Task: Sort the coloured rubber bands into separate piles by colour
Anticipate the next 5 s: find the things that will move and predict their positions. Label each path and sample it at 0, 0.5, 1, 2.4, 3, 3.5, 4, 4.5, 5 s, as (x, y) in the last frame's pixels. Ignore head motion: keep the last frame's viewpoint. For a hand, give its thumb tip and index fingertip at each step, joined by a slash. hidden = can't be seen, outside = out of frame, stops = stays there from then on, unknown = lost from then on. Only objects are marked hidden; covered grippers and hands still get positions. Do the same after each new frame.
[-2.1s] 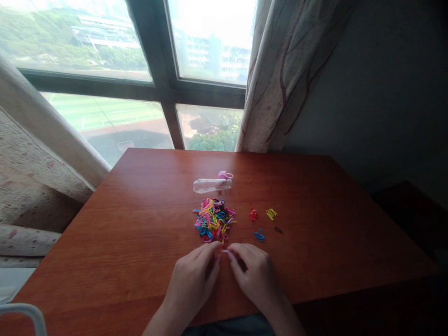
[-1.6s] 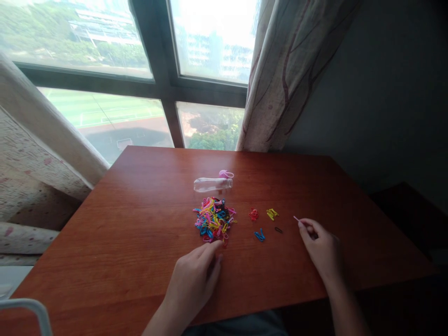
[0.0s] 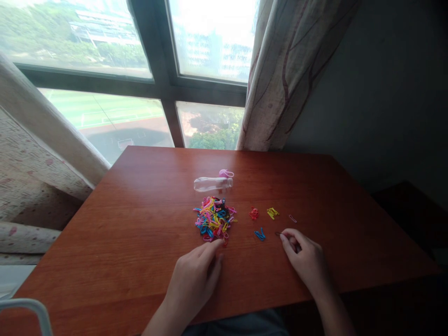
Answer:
bunch of red bands: (254, 214) (254, 214) (254, 214) (254, 204) (254, 199) stops
bunch of yellow bands: (272, 213) (272, 213) (272, 213) hidden hidden hidden (272, 212) (270, 199) (271, 198)
left hand: (217, 255)/(224, 243) (216, 254)/(224, 247) (215, 254)/(223, 249) (217, 256)/(224, 252) stops
right hand: (284, 237)/(283, 239) (248, 245)/(244, 247) (249, 243)/(244, 245) (256, 205)/(250, 206) (257, 206)/(252, 196) (257, 205)/(255, 208) (274, 217)/(272, 209) (274, 201)/(267, 199) (264, 240)/(259, 231)

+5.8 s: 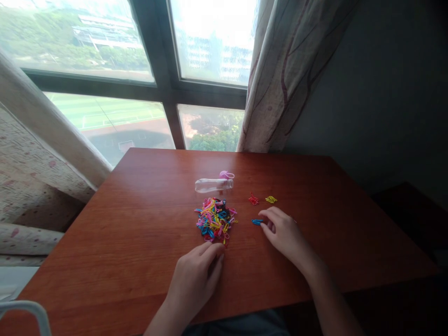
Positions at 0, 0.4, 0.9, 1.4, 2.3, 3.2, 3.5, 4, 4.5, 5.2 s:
pink clip-shaped band: hidden hidden (292, 218) (288, 203) stops
black clip-shaped band: hidden (278, 233) (277, 219) stops
pink clip-shaped band: hidden hidden hidden hidden hidden (224, 237) (224, 239) (226, 238) (225, 248) (226, 246)
left hand: (218, 256)/(224, 254) (219, 255)/(224, 255) (219, 256)/(224, 255) (220, 257)/(225, 255) (207, 240)/(212, 236) (210, 243)/(212, 241) (210, 243)/(211, 240) (209, 242)/(212, 240) (213, 251)/(222, 251) (212, 246)/(216, 246)
right hand: (265, 223)/(259, 220) (285, 235)/(276, 235) (295, 219)/(290, 215) (291, 205)/(285, 205) (240, 232)/(235, 234) (229, 242)/(225, 244) (231, 241)/(226, 244) (234, 239)/(229, 242) (231, 245)/(224, 248) (232, 244)/(226, 247)

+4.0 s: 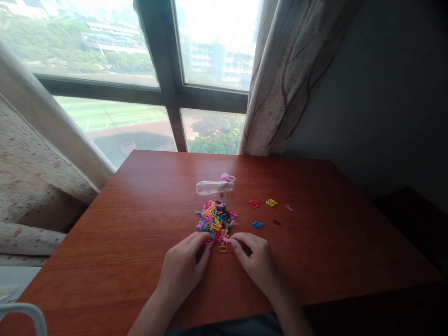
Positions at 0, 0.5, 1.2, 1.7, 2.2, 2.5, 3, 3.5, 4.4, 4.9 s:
pink clip-shaped band: (226, 240) (225, 250) (226, 248) (245, 241) (292, 206) stops
yellow clip-shaped band: (223, 249) (223, 249) (223, 249) (223, 249) (223, 249) (223, 249) (223, 249) (223, 249) (234, 230) (251, 216)
left hand: (209, 244)/(212, 242) (213, 253)/(222, 253) (212, 248)/(216, 248) (211, 249)/(218, 245) (212, 252)/(221, 250) (211, 253)/(220, 249) (211, 253)/(220, 249) (214, 251)/(220, 249) (227, 233)/(227, 235) (265, 202)/(265, 203)
right hand: (234, 241)/(229, 244) (230, 247)/(224, 250) (232, 246)/(226, 249) (251, 242)/(247, 244) (296, 208)/(294, 207) (289, 207)/(290, 207) (292, 204)/(291, 207) (279, 216)/(277, 214) (245, 245)/(238, 245) (245, 245)/(238, 245)

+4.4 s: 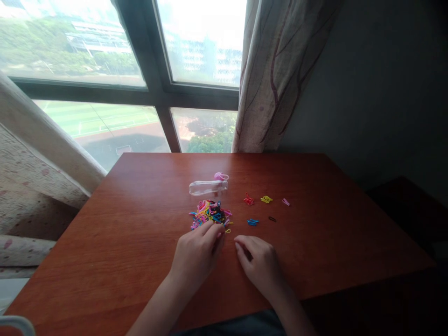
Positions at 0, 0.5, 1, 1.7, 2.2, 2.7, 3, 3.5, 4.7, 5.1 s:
yellow clip-shaped band: (227, 231) (245, 215) (260, 202) stops
red clip-shaped band: hidden hidden hidden hidden hidden hidden hidden (212, 248) (214, 246) (247, 198)
left hand: (221, 233)/(222, 235) (259, 199)/(260, 201) (247, 202)/(248, 204) (206, 254)/(208, 253) (205, 253)/(207, 254) (203, 253)/(208, 252) (202, 254)/(209, 250) (205, 254)/(210, 253) (209, 252)/(213, 253) (248, 202)/(245, 195)
right hand: (240, 245)/(233, 245) (241, 245)/(233, 244) (240, 245)/(233, 244) (229, 243)/(223, 240) (227, 246)/(219, 246) (231, 243)/(223, 242) (230, 244)/(225, 246) (229, 245)/(223, 242) (238, 243)/(234, 246) (237, 247)/(232, 249)

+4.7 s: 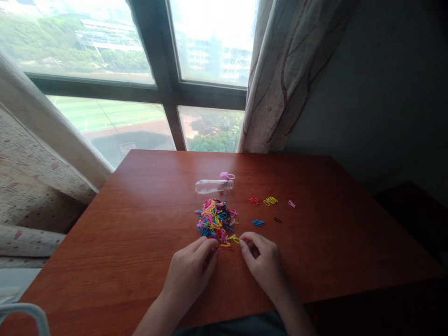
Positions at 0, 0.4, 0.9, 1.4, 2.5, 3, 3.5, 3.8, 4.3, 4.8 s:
red clip-shaped band: (220, 244) (253, 198) hidden hidden hidden hidden hidden hidden hidden hidden
yellow clip-shaped band: (236, 241) (234, 243) (235, 243) (272, 206) (269, 203) hidden hidden hidden hidden hidden
red clip-shaped band: hidden hidden hidden hidden (227, 249) (226, 248) (228, 248) (228, 245) (251, 195) hidden
left hand: (215, 249)/(218, 250) (254, 202)/(251, 194) unknown
right hand: (244, 242)/(239, 244) (242, 246)/(238, 247) (243, 244)/(238, 247) (276, 207)/(274, 210) (243, 242)/(237, 244) (242, 242)/(236, 244) (242, 241)/(237, 242) (242, 240)/(237, 242) (240, 238)/(234, 235) (240, 239)/(233, 236)

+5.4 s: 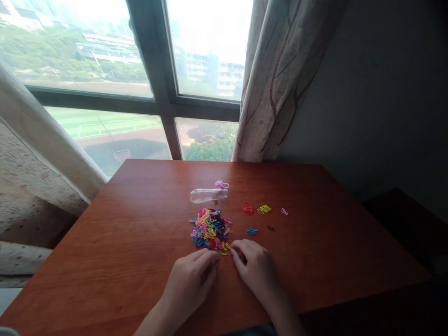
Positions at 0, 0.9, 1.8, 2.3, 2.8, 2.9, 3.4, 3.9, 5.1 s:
yellow clip-shaped band: (227, 246) (268, 210) (265, 211) hidden hidden hidden hidden hidden hidden
yellow clip-shaped band: (223, 253) (223, 253) (223, 253) (223, 253) (223, 253) (223, 253) (224, 255) (222, 259) (221, 262)
left hand: (214, 262)/(220, 266) (211, 265)/(218, 267) (211, 263)/(217, 265) (210, 264)/(215, 266) (213, 263)/(219, 262) (213, 263)/(219, 259) (217, 261)/(223, 256) (216, 262)/(221, 260) (194, 259)/(198, 250)
right hand: (236, 250)/(232, 255) (275, 213)/(272, 215) (258, 231)/(254, 231) (240, 248)/(235, 249) stops

